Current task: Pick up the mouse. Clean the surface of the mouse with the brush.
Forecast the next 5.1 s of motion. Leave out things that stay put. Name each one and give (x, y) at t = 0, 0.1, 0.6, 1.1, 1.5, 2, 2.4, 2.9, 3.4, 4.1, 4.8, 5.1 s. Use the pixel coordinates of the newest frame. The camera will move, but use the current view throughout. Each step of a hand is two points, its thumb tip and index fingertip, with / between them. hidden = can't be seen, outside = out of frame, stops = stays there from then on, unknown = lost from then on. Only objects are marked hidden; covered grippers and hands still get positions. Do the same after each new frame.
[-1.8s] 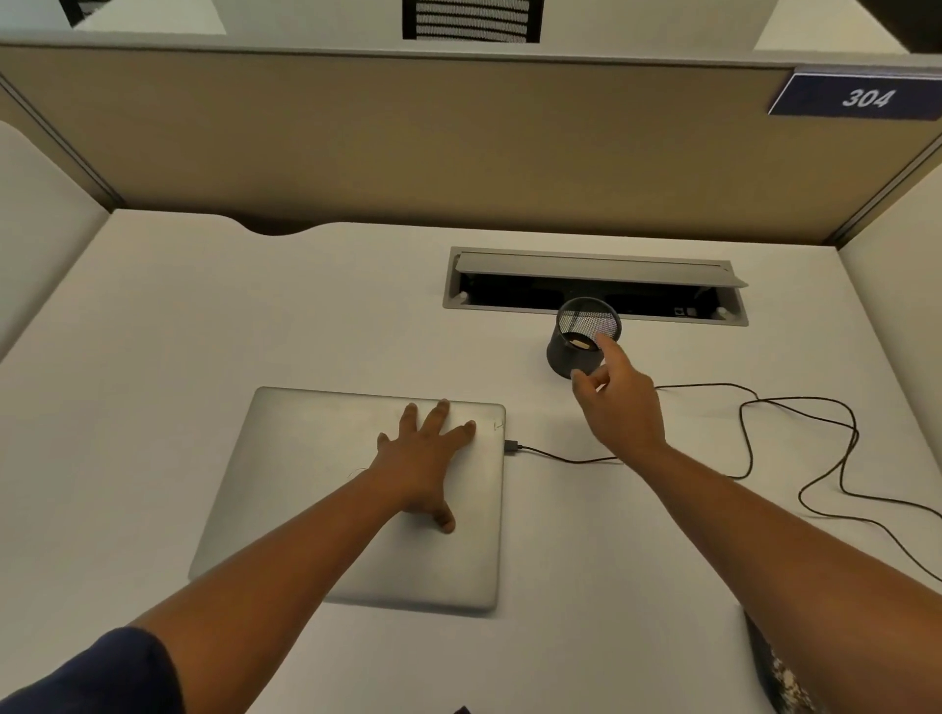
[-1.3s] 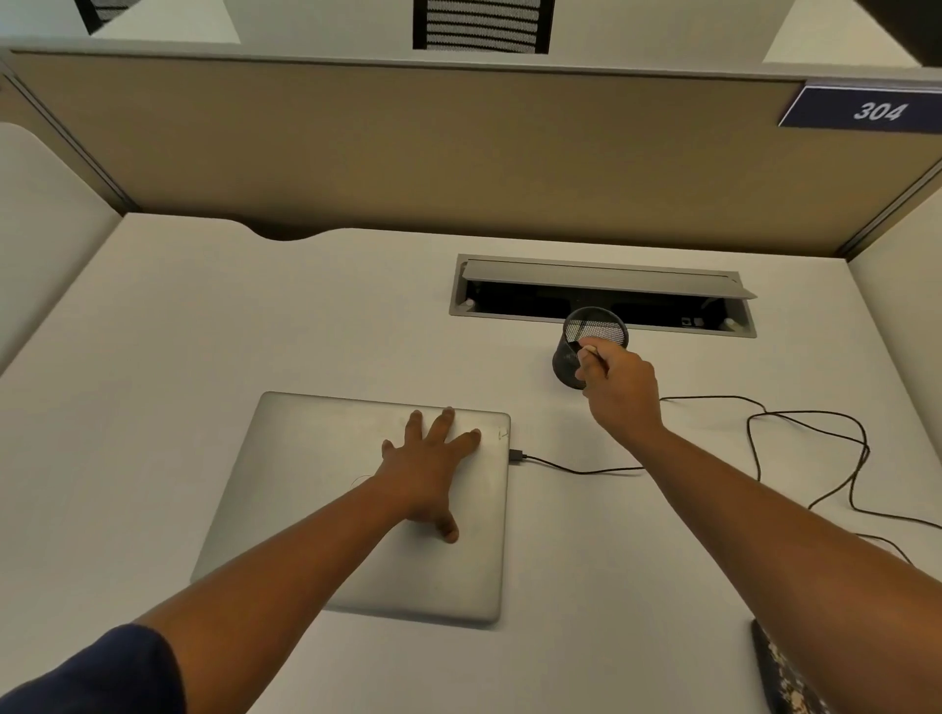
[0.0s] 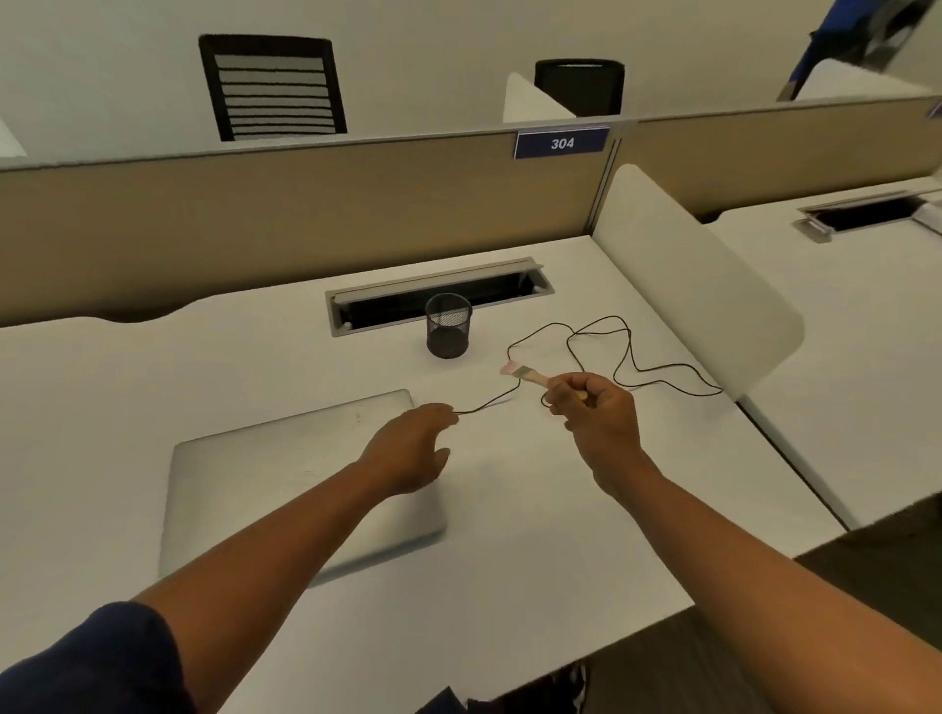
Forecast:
small wooden-handled brush: (536, 377) (556, 392) (694, 444) (723, 461) (722, 459) (739, 466) (783, 537) (807, 671) outside outside outside outside
black wired mouse: (638, 478) (638, 478) (638, 478) (638, 478) (640, 473) (654, 478) (691, 530) (723, 630) (809, 694) outside outside outside
left hand: (447, 446)/(455, 412) (473, 448)/(482, 418) (637, 504)/(596, 434) (676, 526)/(614, 425) (673, 517)/(612, 421) (679, 525)/(637, 421) (691, 586)/(702, 455) (714, 702)/(767, 549) outside/(862, 625) outside/(893, 652) outside/(908, 705) outside
right hand: (553, 385)/(549, 390) (581, 402)/(575, 406) (714, 457)/(708, 450) (738, 475)/(729, 469) (733, 476)/(727, 468) (755, 485)/(750, 478) (798, 541)/(785, 542) (835, 666)/(811, 666) outside/(866, 710) outside outside outside

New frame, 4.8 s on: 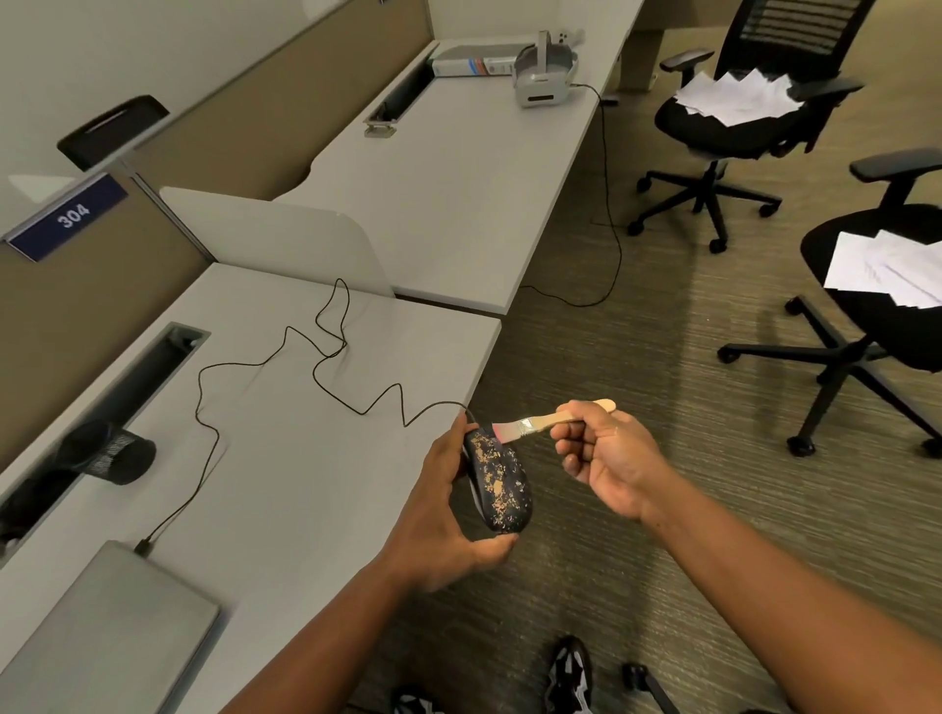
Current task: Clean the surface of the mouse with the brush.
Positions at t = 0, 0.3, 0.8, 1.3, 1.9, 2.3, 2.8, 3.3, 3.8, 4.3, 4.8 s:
small wooden-handled brush: (551, 421) (554, 424) (529, 417) (526, 427) (537, 438) (535, 436) (524, 451) (540, 444) (532, 450) (547, 447) (505, 459)
black wired mouse: (497, 480) (491, 485) (479, 491) (472, 489) (472, 478) (472, 477) (464, 472) (464, 471) (465, 469) (467, 469) (474, 476)
left hand: (520, 546)/(472, 417) (512, 551)/(467, 425) (506, 552)/(461, 429) (500, 550)/(451, 429) (498, 540)/(448, 424) (496, 538)/(446, 422) (490, 531)/(441, 425) (493, 522)/(440, 425) (495, 518)/(443, 428) (497, 524)/(445, 427) (498, 522)/(452, 426)
right hand: (563, 408)/(550, 414) (565, 408)/(554, 415) (542, 401)/(530, 406) (540, 412)/(528, 418) (552, 421)/(541, 427) (552, 420)/(541, 425) (542, 431)/(530, 438) (556, 429)/(542, 435) (551, 429)/(536, 438) (556, 422)/(548, 430) (506, 446)/(503, 450)

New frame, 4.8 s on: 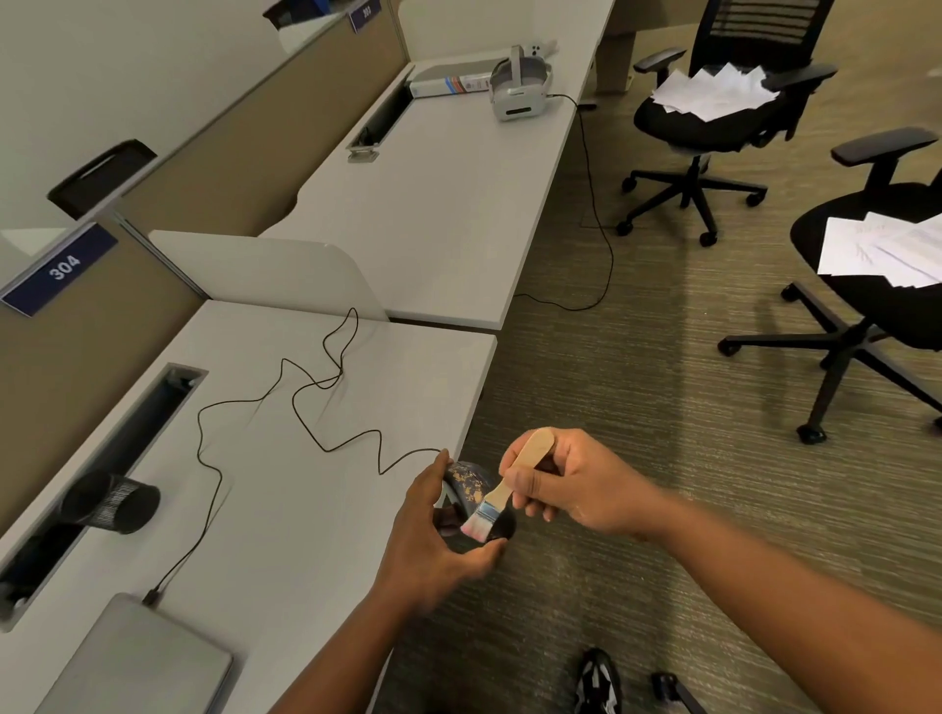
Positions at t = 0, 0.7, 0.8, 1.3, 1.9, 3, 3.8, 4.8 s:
small wooden-handled brush: (506, 486) (516, 502) (520, 504) (513, 485) (548, 475) (554, 467) (509, 474) (524, 479)
left hand: (506, 548)/(452, 452) (519, 559)/(468, 460) (522, 561)/(467, 461) (515, 561)/(460, 458) (508, 552)/(451, 455) (514, 555)/(461, 454) (507, 548)/(456, 453) (506, 557)/(450, 452)
right hand: (506, 473)/(504, 477) (508, 498)/(516, 511) (513, 499)/(524, 513) (508, 482)/(507, 491) (535, 448)/(544, 474) (553, 447)/(545, 471) (511, 459)/(502, 472) (521, 473)/(519, 483)

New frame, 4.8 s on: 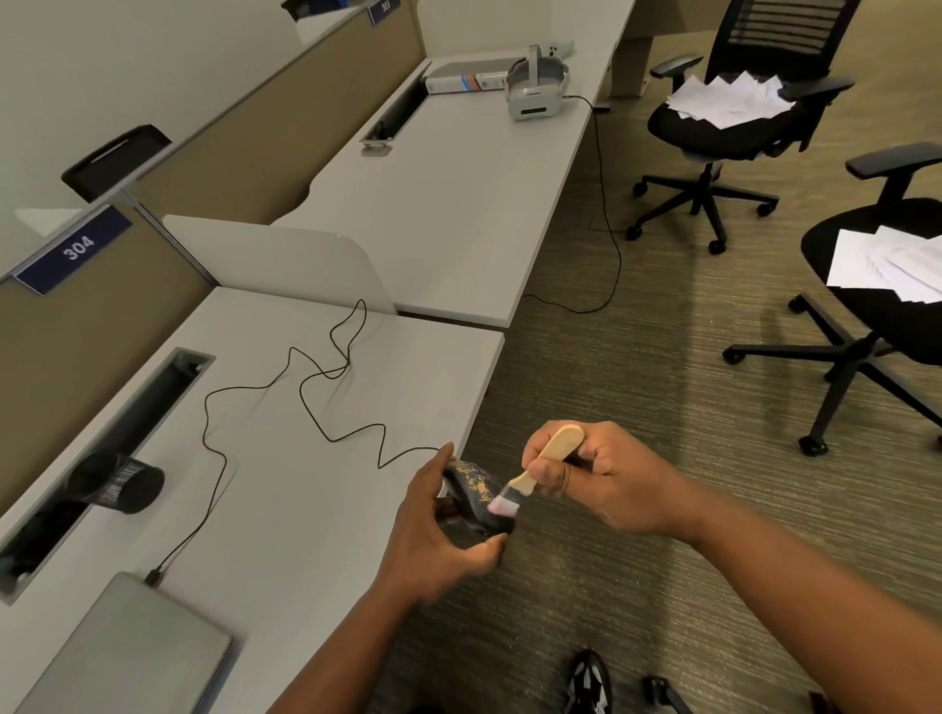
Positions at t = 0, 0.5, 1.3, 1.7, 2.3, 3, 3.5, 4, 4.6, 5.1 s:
small wooden-handled brush: (533, 473) (512, 481) (509, 502) (532, 454) (545, 447) (571, 447) (558, 463) (520, 477) (545, 471) (572, 445)
left hand: (510, 550)/(458, 445) (518, 552)/(461, 438) (514, 541)/(456, 434) (516, 551)/(458, 439) (521, 557)/(454, 426) (511, 559)/(444, 427) (512, 557)/(445, 426) (511, 555)/(445, 424) (510, 558)/(449, 427) (512, 561)/(450, 435)
right hand: (530, 467)/(527, 477) (502, 480)/(501, 494) (493, 496)/(503, 514) (526, 438)/(524, 453) (550, 434)/(544, 440) (579, 433)/(569, 437) (568, 449)/(561, 448) (532, 463)/(524, 462) (558, 455)/(550, 457) (578, 436)/(570, 438)

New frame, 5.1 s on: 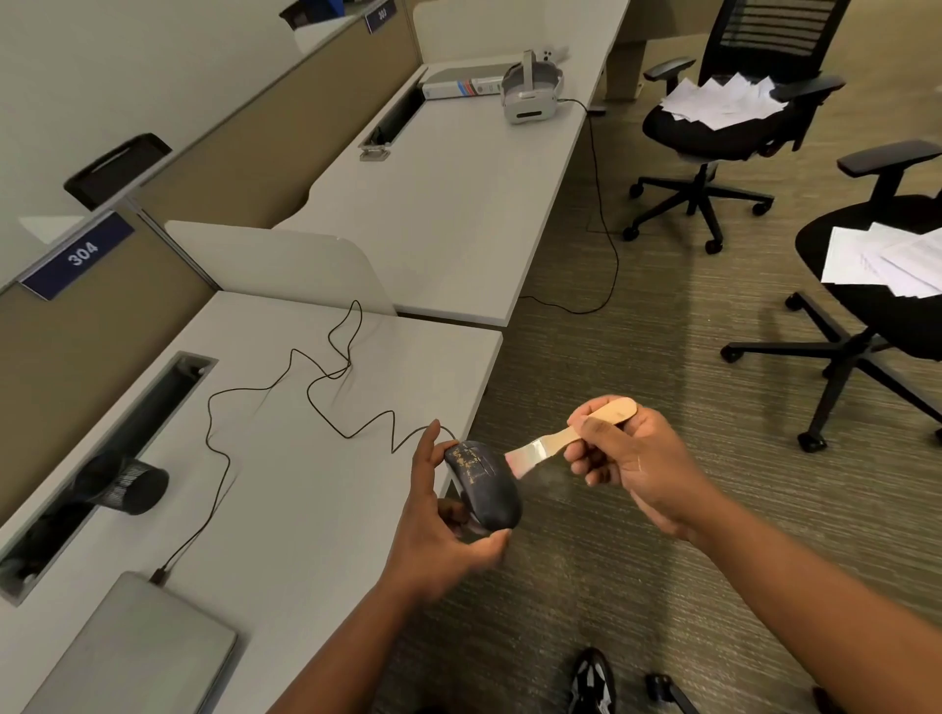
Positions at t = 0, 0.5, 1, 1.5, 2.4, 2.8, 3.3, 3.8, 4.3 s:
small wooden-handled brush: (568, 436) (541, 471) (573, 451) (555, 450) (556, 442) (528, 447) (567, 432) (517, 431) (515, 451)
right hand: (574, 426)/(566, 429) (551, 454)/(545, 458) (580, 434)/(574, 439) (566, 435)/(559, 438) (562, 424)/(556, 432) (542, 432)/(532, 437) (576, 420)/(567, 426) (516, 429)/(506, 430) (514, 439)/(509, 457)

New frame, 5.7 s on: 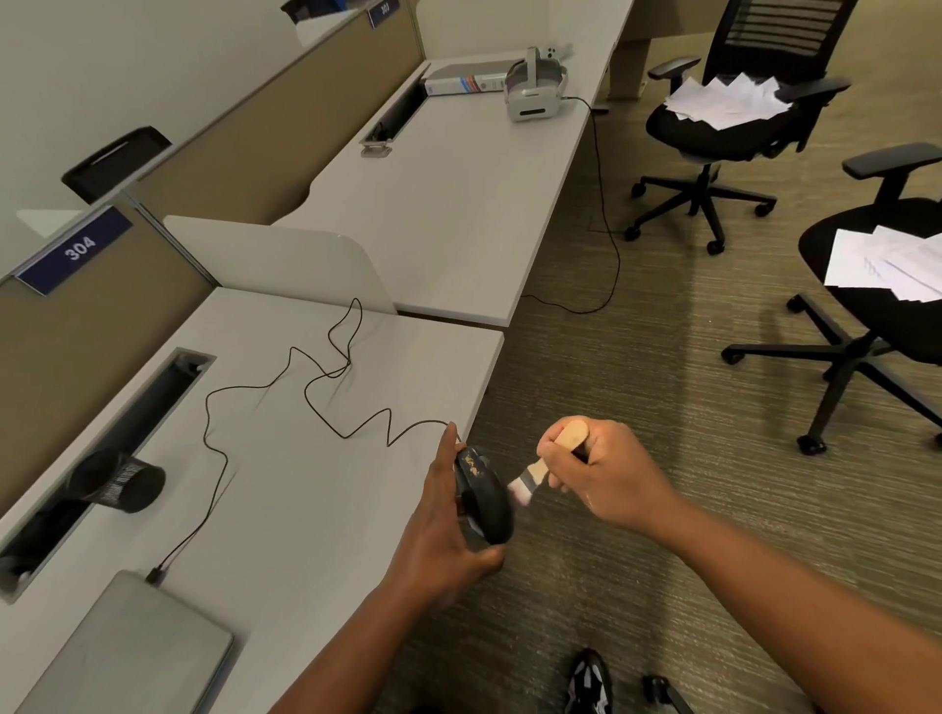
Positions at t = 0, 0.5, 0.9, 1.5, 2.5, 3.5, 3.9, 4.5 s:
small wooden-handled brush: (548, 462) (545, 441) (540, 449) (538, 455) (554, 449) (534, 453) (540, 455) (552, 461)
black wired mouse: (484, 495) (497, 505) (511, 518) (514, 520) (513, 520) (521, 534) stops
left hand: (514, 555)/(454, 424) (516, 573)/(460, 432) (526, 592)/(481, 442) (528, 589)/(487, 443) (528, 584)/(470, 434) (528, 601)/(481, 445) stops
right hand: (542, 442)/(539, 463) (539, 440)/(540, 445) (541, 452)/(536, 452) (532, 458)/(526, 460) (546, 447)/(543, 447) (524, 444)/(535, 462) (536, 450)/(544, 465) (551, 457)/(547, 464)

